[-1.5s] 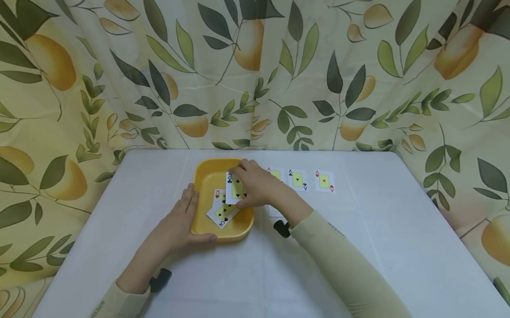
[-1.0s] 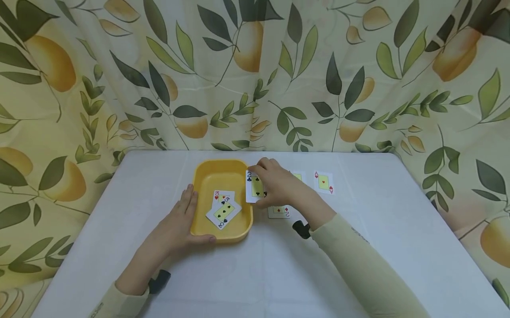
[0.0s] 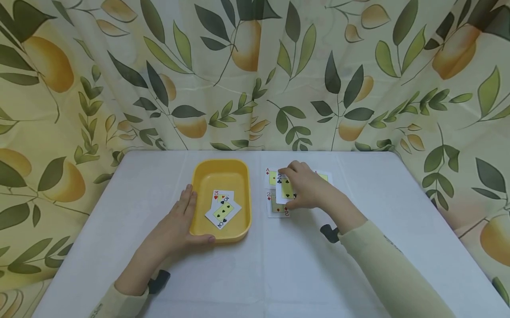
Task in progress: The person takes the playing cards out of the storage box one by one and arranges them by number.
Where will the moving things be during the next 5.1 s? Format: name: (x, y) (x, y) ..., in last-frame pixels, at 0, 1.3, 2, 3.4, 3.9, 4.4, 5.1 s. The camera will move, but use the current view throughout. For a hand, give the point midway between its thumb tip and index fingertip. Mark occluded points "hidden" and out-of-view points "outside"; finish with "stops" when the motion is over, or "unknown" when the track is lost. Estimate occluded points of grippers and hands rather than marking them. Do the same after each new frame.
two of clubs playing card: (286, 189) (307, 199) (302, 205) stops
right hand: (290, 189) (311, 198) (307, 204) (245, 199) (223, 210) (224, 216) (223, 214)

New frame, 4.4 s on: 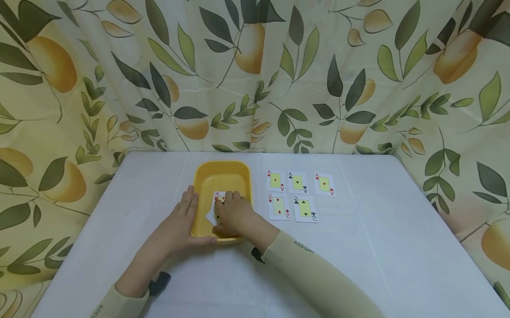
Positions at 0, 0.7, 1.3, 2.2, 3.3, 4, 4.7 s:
three of spades playing card: (221, 214) (218, 213) (225, 210) (253, 203) (278, 215) (283, 225) (283, 231)
right hand: (225, 218) (224, 216) (230, 207) (256, 200) (282, 213) (285, 224) (286, 231)

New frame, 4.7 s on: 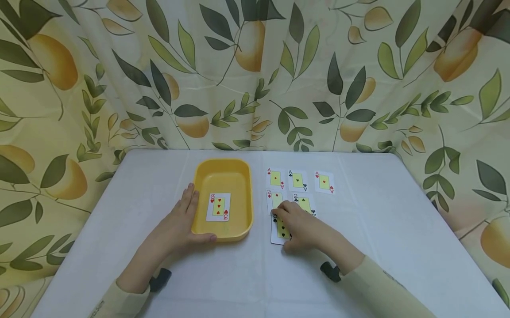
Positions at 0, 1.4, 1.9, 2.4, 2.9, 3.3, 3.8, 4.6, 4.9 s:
three of hearts playing card: (218, 207) (218, 207) (218, 207) (218, 207) (217, 209) (214, 215) (216, 214) (225, 206) (229, 203)
right hand: (286, 228) (262, 208) (231, 205) (225, 212) (223, 217) (223, 219) (222, 217) (232, 206) (235, 203)

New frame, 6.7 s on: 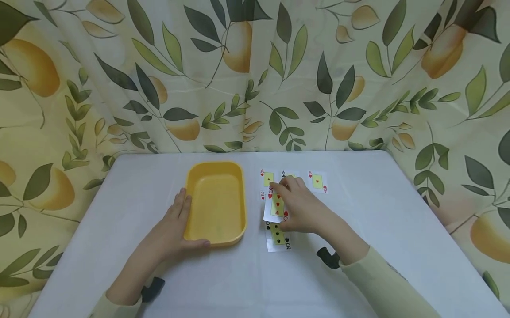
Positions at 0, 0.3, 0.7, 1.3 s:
three of hearts playing card: (277, 206) (287, 209) (297, 213) (307, 224)
right hand: (283, 205) (293, 208) (302, 213) (312, 224)

